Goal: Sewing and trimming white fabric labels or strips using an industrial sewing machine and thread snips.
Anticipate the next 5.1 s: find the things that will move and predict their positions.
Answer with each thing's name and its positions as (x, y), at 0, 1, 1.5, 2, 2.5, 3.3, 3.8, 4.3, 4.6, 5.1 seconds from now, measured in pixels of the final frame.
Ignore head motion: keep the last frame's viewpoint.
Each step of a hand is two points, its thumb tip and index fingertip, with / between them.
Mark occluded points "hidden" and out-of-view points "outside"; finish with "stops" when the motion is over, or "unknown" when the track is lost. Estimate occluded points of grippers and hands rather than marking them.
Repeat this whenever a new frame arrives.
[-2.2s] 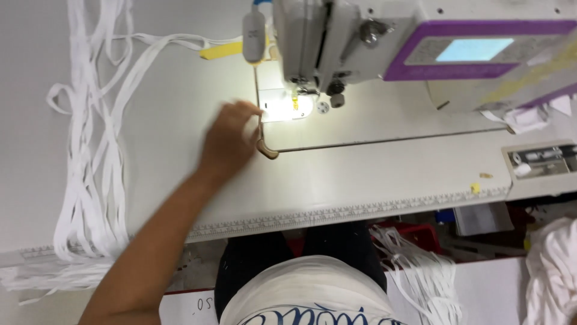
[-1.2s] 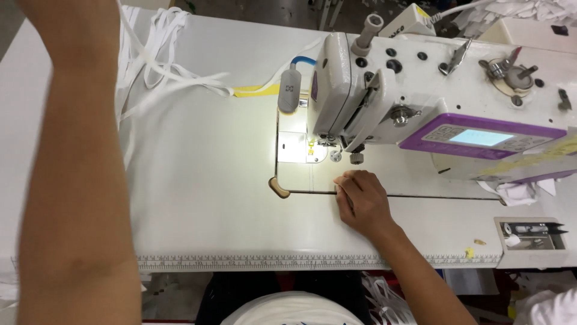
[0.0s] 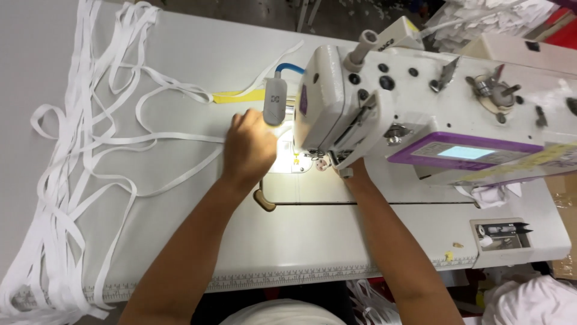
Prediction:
black thread snips: (505, 229) (505, 229) (505, 229) (505, 229) (505, 229) (505, 229) (504, 234) (460, 241) (422, 248) (382, 272)
left hand: (268, 135)/(271, 124) (300, 241)/(297, 241) (309, 182)/(310, 186) (288, 206)/(290, 212) (275, 152)/(274, 160) (359, 254)/(365, 238) (341, 300)/(344, 303) (298, 185)/(288, 157) (298, 213)/(297, 215) (355, 284)/(371, 271)
right hand: (337, 148)/(337, 140) (333, 210)/(313, 206) (310, 262)/(297, 249) (304, 197)/(284, 172) (336, 162)/(334, 175) (352, 242)/(346, 248) (517, 230)/(522, 244) unknown

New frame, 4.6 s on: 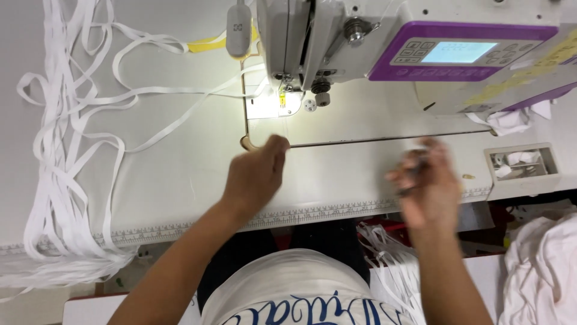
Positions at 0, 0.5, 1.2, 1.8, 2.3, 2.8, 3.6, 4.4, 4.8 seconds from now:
black thread snips: (415, 172) (365, 195) (446, 215) (404, 210) (426, 197) (541, 162) (519, 149) stops
left hand: (282, 149)/(282, 152) (329, 201)/(343, 186) (388, 191)/(407, 193) (386, 170)/(381, 174) (354, 169)/(358, 172) (274, 110)/(273, 113) (262, 89)/(263, 97) (261, 91)/(258, 98) (260, 90)/(258, 99)
right hand: (432, 148)/(423, 143) (339, 192)/(331, 199) (454, 207)/(415, 202) (409, 197)/(390, 217) (435, 191)/(419, 201) (563, 160)/(563, 153) (301, 112)/(297, 98) (286, 99)/(282, 96) (286, 99)/(282, 95)

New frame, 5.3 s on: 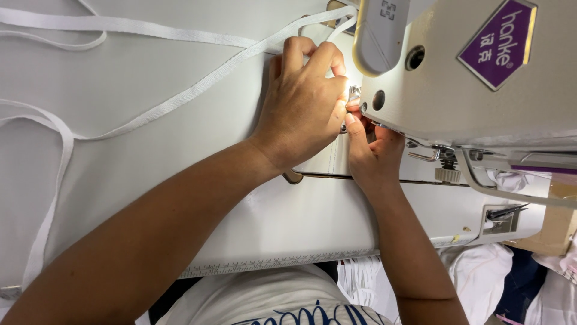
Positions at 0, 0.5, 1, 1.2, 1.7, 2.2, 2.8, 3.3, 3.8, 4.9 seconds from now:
long white fabric strip: (225, 68) (225, 68) (225, 68) (225, 68) (225, 68) (225, 68) (225, 68) (225, 68) (225, 68) (200, 55)
left hand: (329, 99)/(326, 109) (338, 95)/(328, 111) (334, 99)/(331, 109) (337, 98)/(332, 109) (328, 81)/(311, 100) (324, 171)/(316, 183) (355, 113)/(345, 109) (337, 99)/(334, 115) (339, 108)/(334, 121) (271, 29)/(284, 40)
right hand: (353, 117)/(348, 108) (356, 112)/(347, 116) (356, 115)/(357, 132) (351, 116)/(353, 133) (361, 151)/(360, 160) (354, 174)/(348, 166) (339, 162)/(347, 174) (378, 132)/(384, 148) (362, 192)/(385, 209) (371, 131)/(374, 130)

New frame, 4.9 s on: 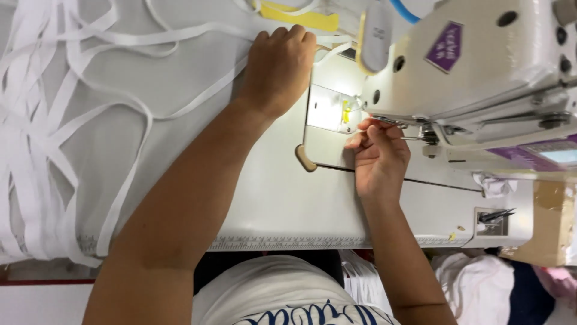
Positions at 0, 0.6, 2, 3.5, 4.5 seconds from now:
long white fabric strip: (236, 70) (235, 67) (233, 27) (250, 6) (293, 50)
left hand: (291, 52)/(301, 59) (291, 50)/(299, 55) (266, 37)/(269, 45) (270, 31)/(273, 40) (309, 45)/(310, 49)
right hand: (369, 126)/(372, 125) (368, 114)/(364, 116) (369, 124)/(362, 133) (374, 139)/(376, 140) (406, 135)/(410, 123)

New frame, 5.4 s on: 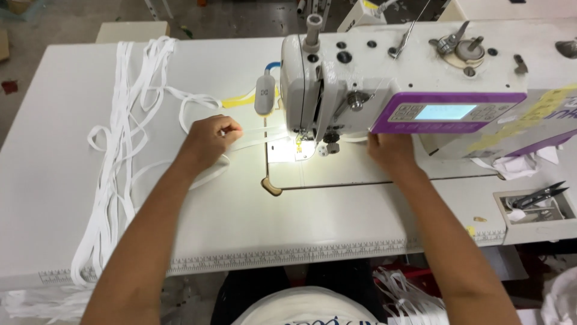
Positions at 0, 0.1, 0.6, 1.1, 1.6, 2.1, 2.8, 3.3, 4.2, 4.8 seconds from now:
long white fabric strip: (270, 135) (279, 133) (284, 129) (281, 131) (283, 130) (281, 136) (285, 136) stops
left hand: (239, 136)/(241, 133) (228, 145)/(231, 144) (154, 189)/(163, 186) (58, 228)/(71, 219) (56, 235)/(66, 223) (29, 227)/(32, 212) (303, 228)/(306, 226) (299, 232)/(304, 229) (295, 229)/(304, 227) (293, 227)/(295, 214)
right hand: (374, 138)/(373, 136) (387, 142)/(379, 140) (467, 192)/(453, 184) (522, 216)/(499, 214) (530, 217)/(530, 223) (530, 216)/(525, 210) (306, 222)/(305, 220) (318, 233)/(302, 223) (309, 228)/(312, 224) (304, 226)/(308, 229)

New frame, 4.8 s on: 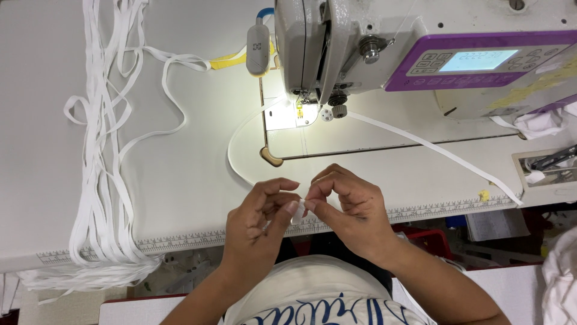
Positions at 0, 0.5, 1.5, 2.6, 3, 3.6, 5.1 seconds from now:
left hand: (294, 204)/(295, 188) (294, 207)/(297, 213) (291, 207)/(293, 207) (282, 205)/(287, 209) (285, 204)/(290, 206) (277, 195)/(281, 197) (283, 206)/(285, 208)
right hand: (306, 201)/(310, 205) (309, 206)/(306, 208) (303, 202)/(304, 204) (297, 218)/(290, 208) (297, 202)/(297, 204) (288, 210)/(278, 193) (290, 207)/(295, 212)

